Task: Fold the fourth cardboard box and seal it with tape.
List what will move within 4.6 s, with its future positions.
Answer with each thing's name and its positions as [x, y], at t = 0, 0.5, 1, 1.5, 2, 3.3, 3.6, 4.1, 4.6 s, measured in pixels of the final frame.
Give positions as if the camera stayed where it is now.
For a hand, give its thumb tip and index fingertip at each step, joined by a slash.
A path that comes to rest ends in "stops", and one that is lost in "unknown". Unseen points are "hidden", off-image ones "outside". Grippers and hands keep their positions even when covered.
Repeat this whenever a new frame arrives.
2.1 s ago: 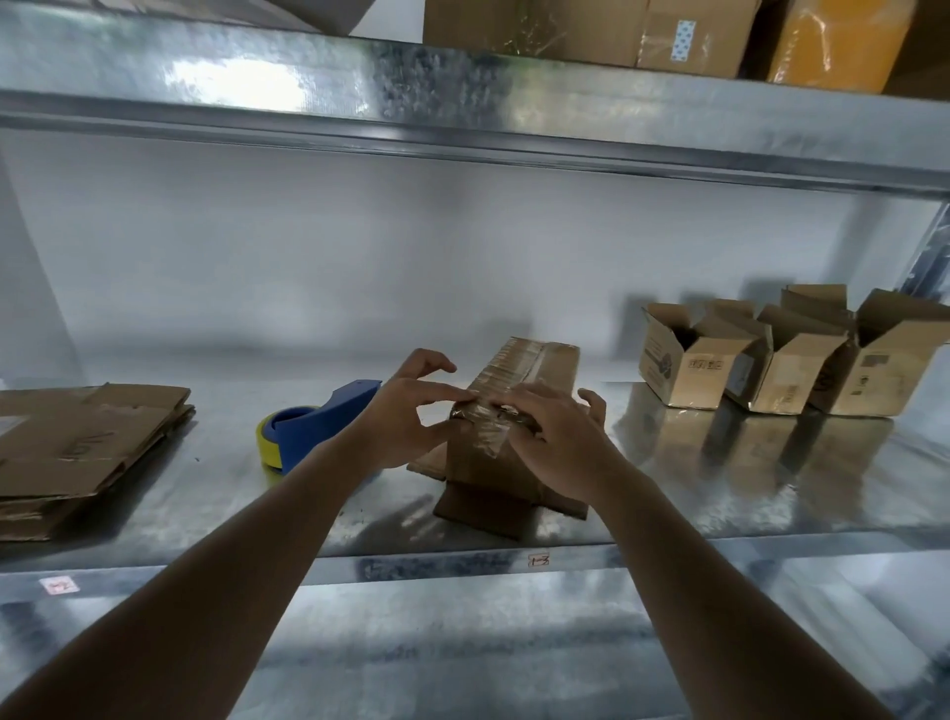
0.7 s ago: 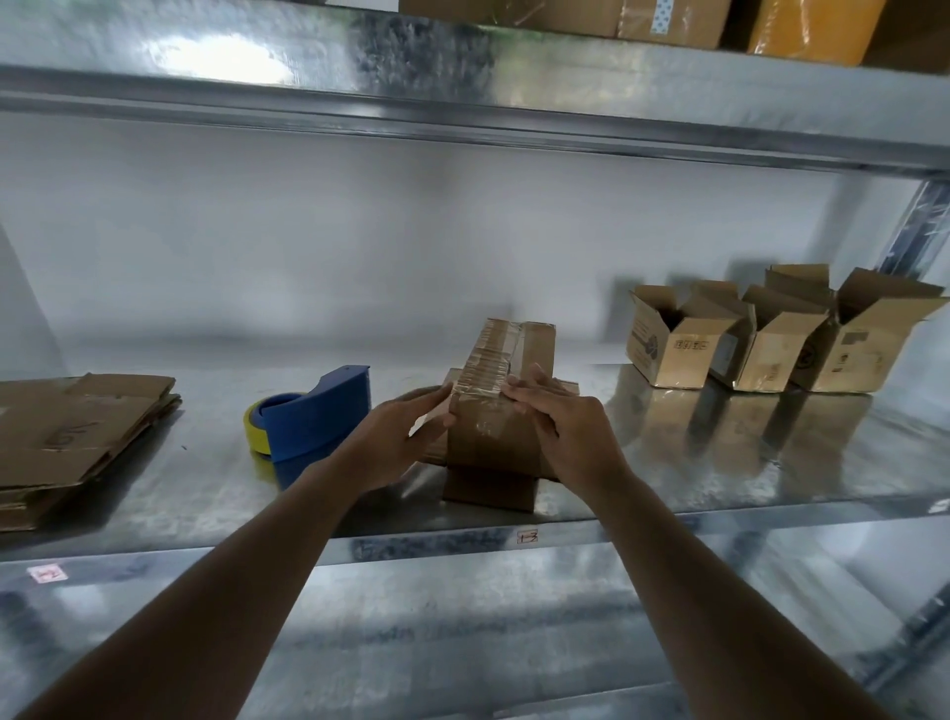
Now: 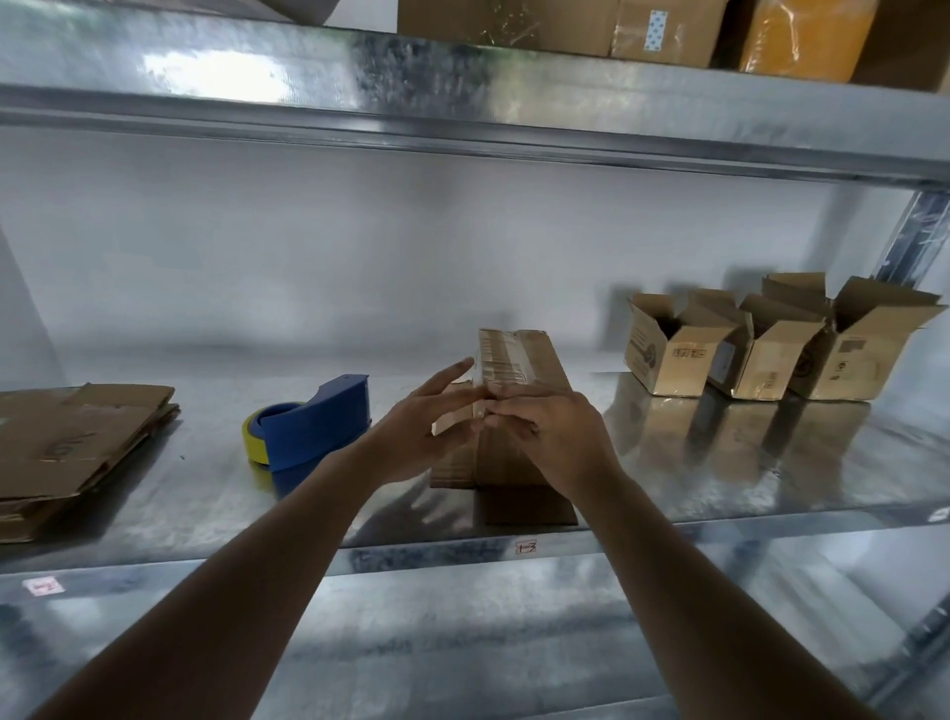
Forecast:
small brown cardboard box: [514, 416] [521, 408] [526, 404] [532, 401] [524, 366] [522, 395] [525, 394] [545, 387] [571, 358]
left hand: [475, 423]/[496, 381] [461, 428]/[488, 361] [454, 432]/[475, 370] [450, 447]/[468, 394] [463, 428]/[458, 414] [499, 402]/[457, 408] [503, 403]/[509, 385] [525, 394]/[523, 402] [570, 366]/[565, 375]
right hand: [494, 417]/[490, 400] [482, 417]/[488, 403] [477, 406]/[490, 394] [489, 424]/[504, 369] [555, 344]/[572, 310] [539, 394]/[561, 392] [544, 392]/[565, 391] [590, 388]/[597, 374] [593, 355]/[590, 355]

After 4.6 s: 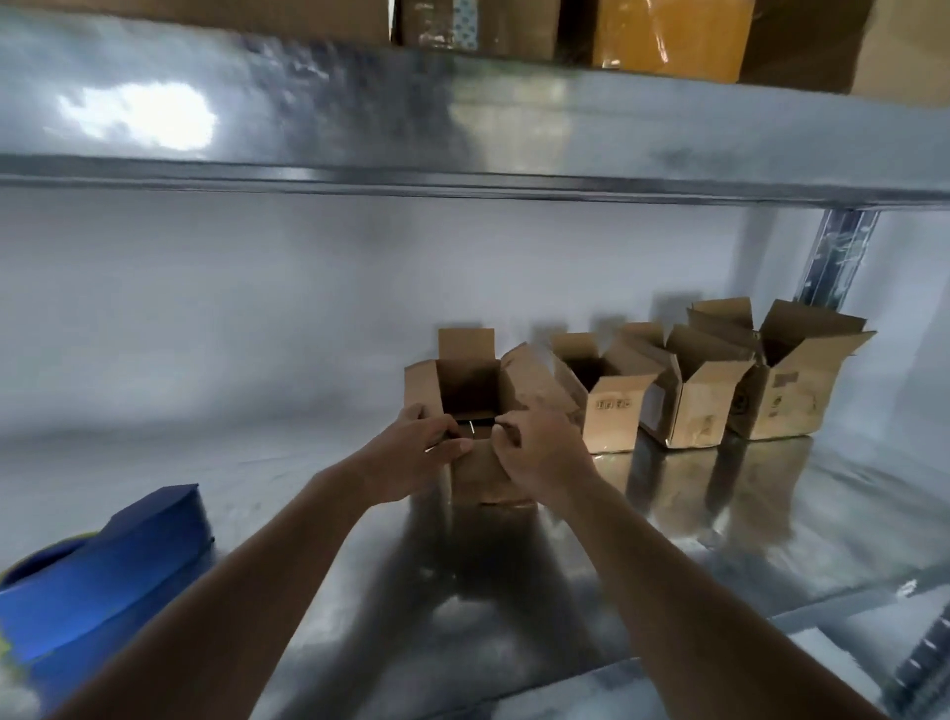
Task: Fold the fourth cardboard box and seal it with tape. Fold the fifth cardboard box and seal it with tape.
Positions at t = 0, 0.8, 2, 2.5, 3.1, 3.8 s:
small brown cardboard box: [481, 420] [510, 420] [518, 419] [530, 395] stops
left hand: [469, 442]/[465, 451] [527, 438]/[518, 444] [500, 423]/[485, 396] [407, 506]/[385, 443] unknown
right hand: [494, 427]/[495, 422] [547, 425]/[554, 409] [537, 394]/[544, 401] [451, 483]/[457, 440] outside unknown

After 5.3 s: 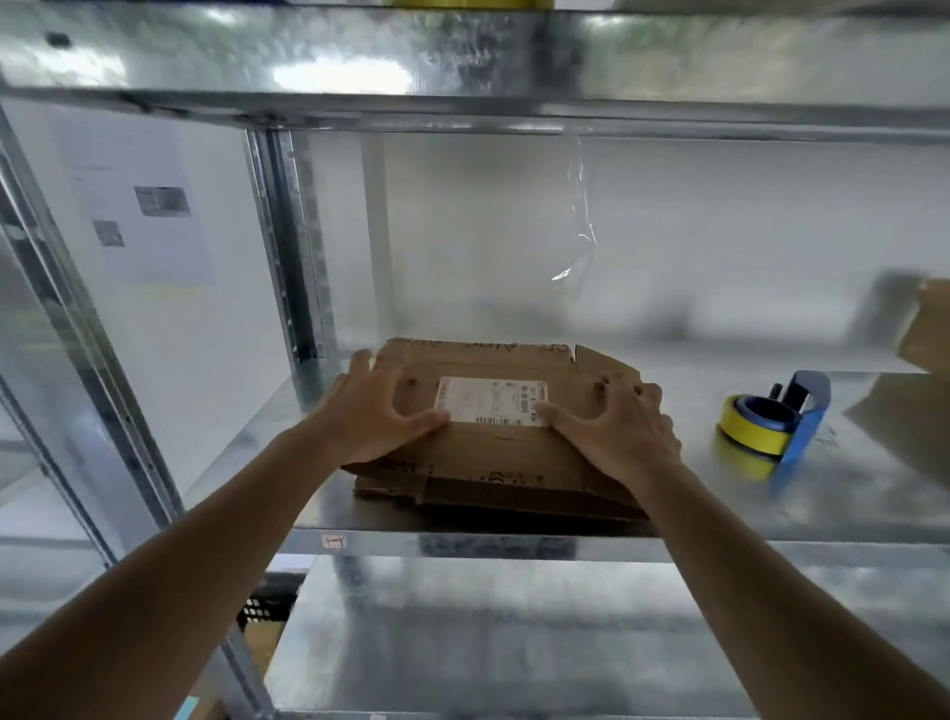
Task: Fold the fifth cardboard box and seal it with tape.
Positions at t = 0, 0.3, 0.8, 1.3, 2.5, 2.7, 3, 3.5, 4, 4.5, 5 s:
Algn cardboard box with white label: [493, 414] [513, 407] [576, 412] [645, 436] outside outside outside outside outside outside outside
left hand: [457, 417]/[418, 354] [480, 399]/[414, 328] [507, 339]/[479, 312] [578, 394]/[568, 343] outside outside outside outside outside outside outside
right hand: [532, 405]/[595, 382] [566, 403]/[627, 361] [673, 421]/[719, 355] [771, 482]/[811, 384] outside outside outside outside outside outside outside

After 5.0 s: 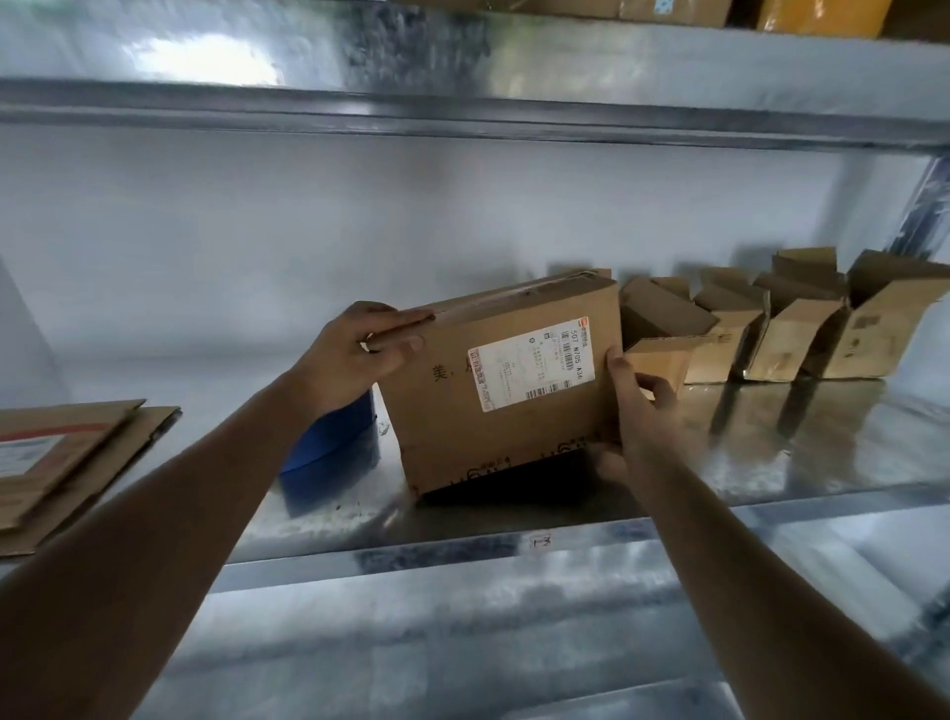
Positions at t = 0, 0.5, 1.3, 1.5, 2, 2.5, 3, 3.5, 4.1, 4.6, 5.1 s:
Algn cardboard box with white label: [502, 383] [521, 401] [479, 396] [462, 406] [475, 416] [461, 405] [478, 413] [480, 420] [475, 420] stops
left hand: [420, 341]/[431, 310] [442, 376]/[449, 331] [380, 390]/[396, 339] [368, 399]/[382, 347] [390, 384]/[413, 347] [368, 383]/[388, 340] [393, 395]/[406, 348] [404, 400]/[414, 348] [373, 347]/[407, 338] [364, 365]/[397, 352] [369, 359]/[401, 345]
right hand: [616, 353]/[625, 375] [615, 367]/[621, 398] [607, 340]/[594, 376] [581, 355]/[584, 388] [600, 405]/[598, 403] [587, 402]/[576, 411] [608, 337]/[586, 401] [603, 339]/[596, 396] [601, 337]/[589, 383] [563, 315]/[569, 367] [565, 332]/[569, 373]

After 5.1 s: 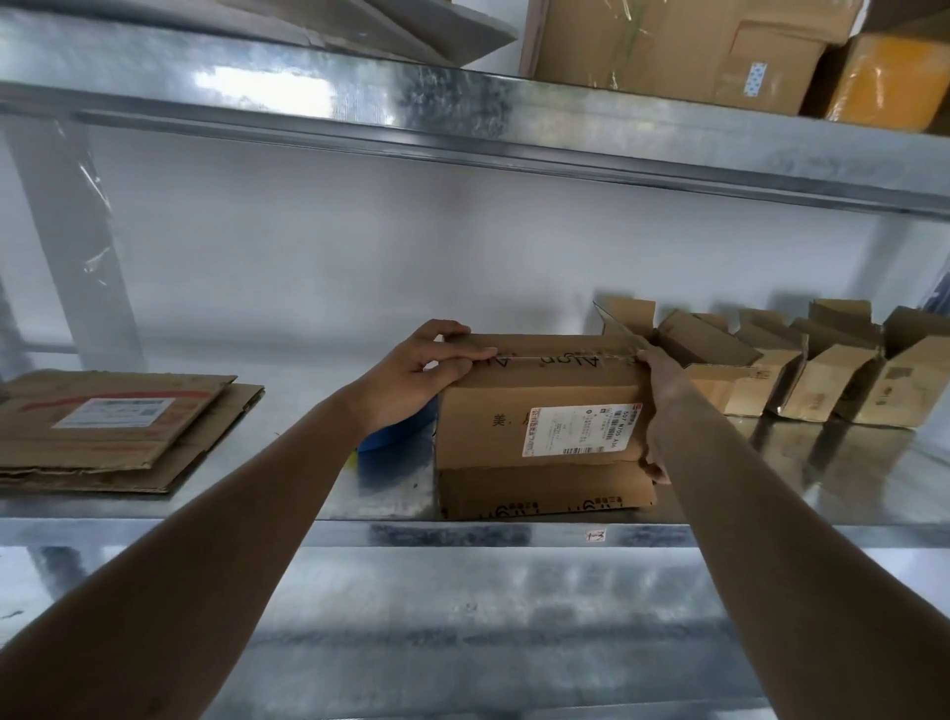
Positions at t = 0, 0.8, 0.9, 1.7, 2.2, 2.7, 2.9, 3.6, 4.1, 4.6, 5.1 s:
Algn cardboard box with white label: [545, 423] [553, 402] [554, 403] [528, 419] [521, 437] [525, 441] [526, 440] [526, 443] [495, 450] [519, 455] [534, 445]
left hand: [467, 355]/[494, 347] [461, 369]/[471, 389] [463, 366]/[467, 397] [433, 342]/[430, 432] [427, 373]/[409, 413] [454, 368]/[468, 365] [450, 372]/[467, 367] [450, 384]/[460, 382] [447, 403]/[458, 407] [449, 433]/[468, 423] [482, 404]/[471, 338]
right hand: [633, 351]/[631, 388] [656, 341]/[644, 395] [659, 341]/[646, 395] [617, 322]/[614, 360] [604, 369]/[603, 389] [615, 371]/[617, 399] [633, 349]/[619, 402] [432, 430]/[486, 388] [467, 437]/[458, 379] [434, 448]/[497, 396] [568, 457]/[544, 399]

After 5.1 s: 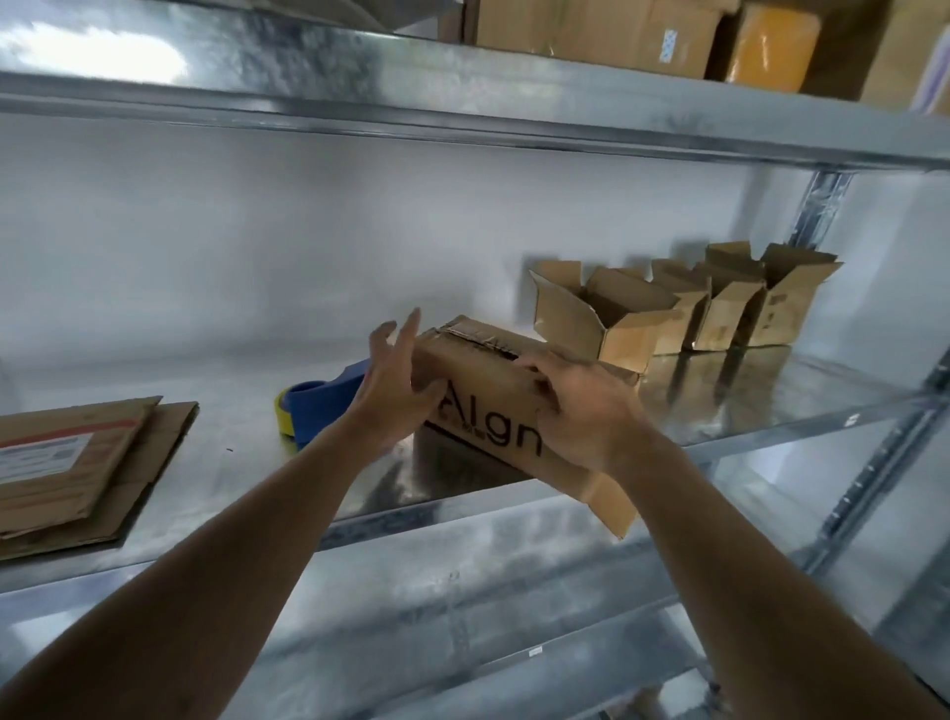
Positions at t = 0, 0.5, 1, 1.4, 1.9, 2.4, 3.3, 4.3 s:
Algn cardboard box with white label: [508, 411] [532, 389] [551, 388] [555, 389] [554, 397] [549, 377] [557, 390] [536, 402]
left hand: [449, 381]/[426, 318] [483, 381]/[494, 335] [540, 388]/[534, 333] [540, 389]/[534, 341] [556, 393]/[533, 347] [528, 353]/[525, 332] [536, 346]/[530, 322] [518, 388]/[504, 342]
right hand: [545, 416]/[513, 366] [577, 402]/[554, 342] [596, 382]/[579, 340] [585, 402]/[578, 354] [594, 397]/[586, 356] [606, 400]/[627, 405] [629, 392]/[643, 397] [567, 354]/[557, 336]

